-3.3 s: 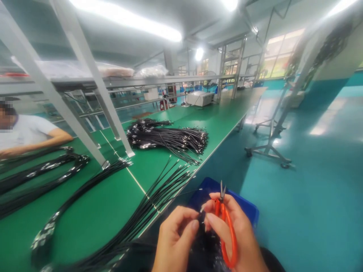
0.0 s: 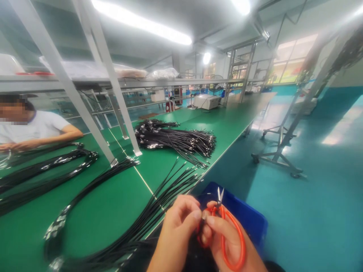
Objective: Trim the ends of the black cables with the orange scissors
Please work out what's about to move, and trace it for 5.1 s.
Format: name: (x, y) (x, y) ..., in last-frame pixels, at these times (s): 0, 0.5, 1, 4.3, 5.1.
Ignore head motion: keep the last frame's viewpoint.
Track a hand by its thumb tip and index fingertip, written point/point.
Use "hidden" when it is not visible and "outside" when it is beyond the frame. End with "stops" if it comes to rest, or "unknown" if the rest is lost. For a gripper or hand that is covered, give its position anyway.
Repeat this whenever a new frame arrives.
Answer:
orange-handled scissors: (221, 221) (223, 220) (222, 218) (227, 226) (230, 228)
left hand: (199, 210)/(198, 218) (191, 215)/(199, 211) (206, 220)/(200, 229) (202, 216)/(204, 224) (200, 219)/(201, 226)
right hand: (210, 214)/(209, 205) (209, 210)/(210, 203) (203, 205)/(212, 199) (211, 228)/(218, 217) (217, 223)/(222, 215)

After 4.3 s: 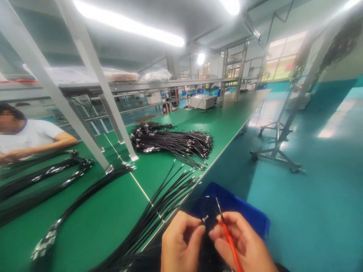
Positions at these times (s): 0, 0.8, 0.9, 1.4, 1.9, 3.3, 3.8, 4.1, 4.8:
orange-handled scissors: (226, 232) (229, 234) (227, 230) (231, 249) hidden (249, 215) (249, 218) (233, 218) (240, 227)
black cable: (202, 222) (203, 221) (202, 221) (198, 223) (200, 225) (201, 247) hidden hidden hidden
black cable: hidden hidden hidden hidden hidden hidden (161, 207) (186, 196) (218, 231)
left hand: (201, 222)/(202, 231) (199, 225)/(201, 233) (201, 225)/(199, 233) (201, 226)/(194, 231) (200, 229)/(195, 234) (219, 255)/(223, 253) (161, 209)/(164, 210) (191, 203)/(193, 196) (225, 235)/(213, 243)
right hand: (210, 235)/(217, 222) (215, 229)/(221, 220) (213, 225)/(217, 215) (226, 248)/(211, 252) unknown

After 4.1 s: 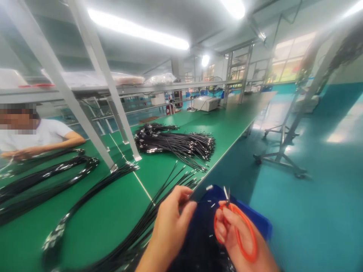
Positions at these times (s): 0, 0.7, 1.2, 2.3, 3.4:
orange-handled scissors: (233, 219) (238, 228) (233, 228) (228, 230) (223, 224)
black cable: (187, 196) (217, 231) (215, 233) (207, 229) (203, 223)
left hand: (192, 203)/(194, 196) (223, 235)/(212, 242) (219, 237)/(212, 245) (205, 221)/(202, 229) (207, 225)/(201, 236)
right hand: (222, 206)/(220, 205) (218, 219)/(226, 209) (218, 219)/(220, 213) (213, 223)/(215, 220) (205, 213)/(213, 206)

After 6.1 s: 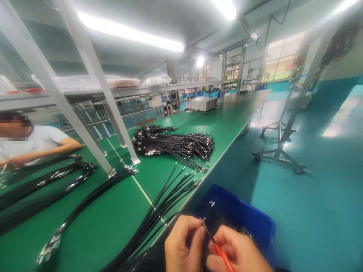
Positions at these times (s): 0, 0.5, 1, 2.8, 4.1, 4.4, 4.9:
orange-handled scissors: hidden (228, 232) (233, 239) (233, 251) (254, 217) (224, 225) (238, 230)
black cable: (202, 223) (210, 227) (202, 221) (204, 229) hidden hidden hidden
black cable: hidden hidden hidden hidden (171, 205) (201, 197) (217, 227)
left hand: (199, 227)/(204, 229) (206, 229)/(212, 235) (202, 223)/(204, 229) (206, 231)/(204, 236) (175, 215)/(180, 211) (195, 202)/(200, 199) (222, 231)/(209, 236)

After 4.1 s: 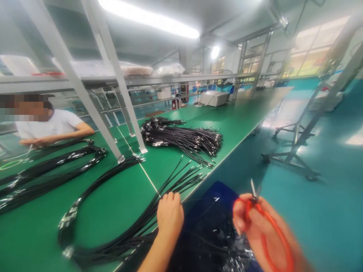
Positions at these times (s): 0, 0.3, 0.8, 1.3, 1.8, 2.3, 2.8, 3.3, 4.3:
orange-handled scissors: (259, 215) (225, 219) (241, 226) (244, 228) (234, 227) (231, 227) (228, 222) (229, 221) (229, 218)
black cable: (174, 194) (205, 190) (219, 219) (219, 225) (215, 222) (213, 219) (208, 211) (209, 214) (206, 211)
left hand: (177, 203)/(183, 201) (198, 194)/(203, 192) (224, 224)/(210, 227) (224, 229)/(212, 236) (216, 220)/(213, 225) (213, 217)/(208, 220) (195, 210)/(204, 208) (203, 209)/(202, 212) (206, 212)/(206, 219)
right hand: (245, 203)/(242, 197) (219, 200)/(215, 203) (218, 214)/(230, 206) (222, 212)/(232, 209) (218, 217)/(221, 211) (219, 213)/(220, 210) (215, 208)/(216, 204) (217, 208)/(218, 204) (214, 200)/(219, 198)

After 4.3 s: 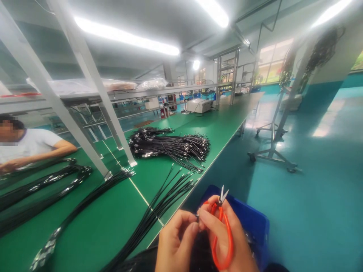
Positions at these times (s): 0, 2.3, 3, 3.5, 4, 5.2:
orange-handled scissors: (219, 221) hidden hidden (235, 223) (222, 224) (246, 232)
black cable: (197, 218) (192, 220) (199, 217) (208, 222) hidden hidden
black cable: hidden hidden hidden hidden (164, 205) (224, 234)
left hand: (198, 219)/(199, 227) (194, 220)/(196, 223) (195, 219)/(200, 223) (205, 223)/(209, 231) (167, 211)/(170, 210) (230, 241)/(216, 245)

